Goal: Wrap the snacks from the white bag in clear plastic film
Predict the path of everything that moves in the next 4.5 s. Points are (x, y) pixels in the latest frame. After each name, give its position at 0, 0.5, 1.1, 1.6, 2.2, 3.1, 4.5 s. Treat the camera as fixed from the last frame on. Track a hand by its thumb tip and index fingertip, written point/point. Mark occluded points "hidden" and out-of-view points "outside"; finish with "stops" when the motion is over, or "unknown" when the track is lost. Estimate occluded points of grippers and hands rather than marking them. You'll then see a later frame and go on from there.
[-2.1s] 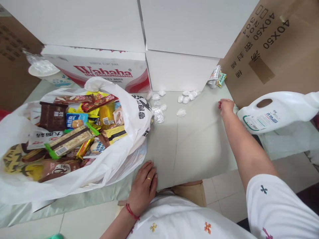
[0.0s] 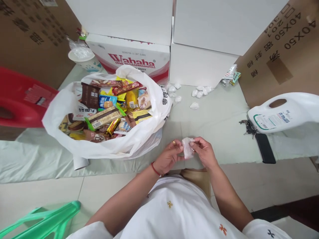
clear plastic film: (187, 147) (192, 153) (195, 163) (190, 163) (189, 152) (195, 162) (195, 165)
left hand: (184, 145)/(181, 148) (177, 160)/(172, 159) (186, 163)/(183, 163) (185, 168)/(181, 167) (173, 156)/(170, 158) (184, 169)/(190, 168) (187, 166)/(183, 153)
right hand: (189, 143)/(190, 144) (207, 149)/(208, 149) (209, 159)/(211, 160) (203, 153)/(204, 149) (200, 155)/(201, 155) (209, 156)/(197, 157) (211, 160)/(211, 157)

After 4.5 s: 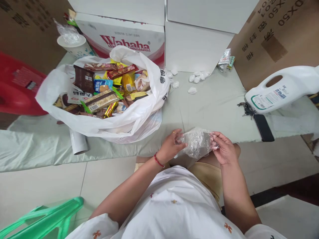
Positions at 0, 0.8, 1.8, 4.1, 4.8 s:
clear plastic film: (196, 143) (193, 126) (197, 138) (185, 89) (196, 94)
left hand: (189, 144)/(184, 134) (186, 131)/(181, 134) (183, 127)/(177, 121) unknown
right hand: (212, 136)/(212, 134) (191, 141)/(196, 138) (220, 129)/(217, 128) (186, 98)/(185, 103) (215, 93)/(218, 98)

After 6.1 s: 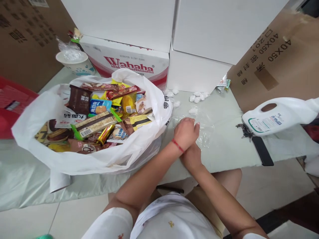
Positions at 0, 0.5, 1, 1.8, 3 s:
clear plastic film: (200, 129) (197, 133) (197, 131) (194, 135) (201, 133)
left hand: (196, 124)/(195, 124) (188, 125)/(184, 118) (188, 132)/(180, 121) (187, 131)/(179, 120) (180, 126)/(178, 119)
right hand: (182, 146)/(179, 143) (201, 146)/(204, 138) (191, 135)/(190, 126) (190, 102)/(195, 103) (181, 165)/(176, 150)

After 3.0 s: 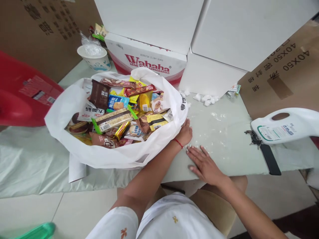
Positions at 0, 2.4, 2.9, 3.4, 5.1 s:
clear plastic film: (212, 136) (202, 140) (202, 140) (202, 140) (215, 141)
green-edged wafer pack with red-brown snack packet: (115, 120) (105, 129) (116, 125) (223, 110) (207, 132)
right hand: (191, 166)/(187, 151) (105, 119)/(105, 121) (119, 117)/(117, 119) (223, 108)/(222, 113) (211, 168)/(208, 167)

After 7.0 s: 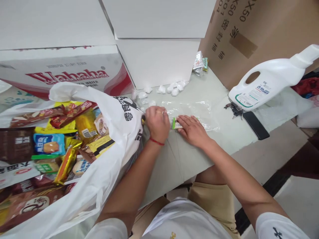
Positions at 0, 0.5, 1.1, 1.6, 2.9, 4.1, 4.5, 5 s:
clear plastic film: (194, 115) (184, 116) (190, 125) (198, 127) (197, 123) (195, 126) (194, 124) (198, 129)
green-edged wafer pack with red-brown snack packet: (178, 123) (189, 125) (186, 125) (194, 123) (191, 123) (186, 122) stops
left hand: (167, 113)/(168, 111) (182, 125)/(186, 124) (183, 125)/(186, 127) (185, 122)/(190, 119) (189, 127)/(192, 119) (185, 124)/(186, 119) (186, 129)/(188, 120) (188, 127)/(190, 115)
right hand: (179, 129)/(176, 119) (186, 104)/(186, 98) (185, 122)/(179, 120) (186, 135)/(179, 130) (228, 110)/(225, 109) (187, 127)/(186, 113) (191, 123)/(183, 116) (189, 126)/(183, 117)

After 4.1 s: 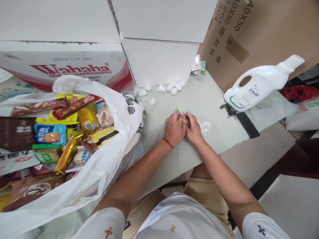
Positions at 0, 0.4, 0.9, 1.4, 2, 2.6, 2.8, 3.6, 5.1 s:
clear plastic film: (192, 123) (192, 122) (195, 126) (197, 129) (184, 119) (184, 123) (186, 124) (183, 125) (195, 127)
green-edged wafer pack with red-brown snack packet: (184, 119) (184, 118) (184, 117) (190, 124) (185, 121) (184, 123) (186, 124) (183, 125) (195, 127)
left hand: (183, 121)/(184, 117) (184, 126)/(186, 118) (186, 123)/(187, 113) (187, 125)/(190, 116) (182, 128)/(188, 119) (178, 115)/(179, 115) (180, 117)/(181, 117) (177, 111)/(179, 119) (174, 108)/(182, 119)
right hand: (185, 124)/(184, 111) (188, 121)/(181, 114) (186, 123)/(182, 115) (205, 121)/(204, 126) (191, 112)/(192, 108) (191, 122)/(191, 116) (189, 115)/(193, 113) (191, 109)/(189, 120) (204, 126)/(203, 128)

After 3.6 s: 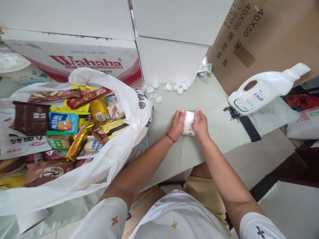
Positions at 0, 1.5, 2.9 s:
clear plastic film: (189, 123) (200, 126) (215, 96)
green-edged wafer pack with red-brown snack packet: (189, 123) (200, 126) (215, 96)
left hand: (184, 109)/(185, 117) (181, 106)/(188, 117) (193, 118)/(190, 120)
right hand: (198, 108)/(195, 119) (209, 125)/(208, 127) (216, 89)/(220, 92)

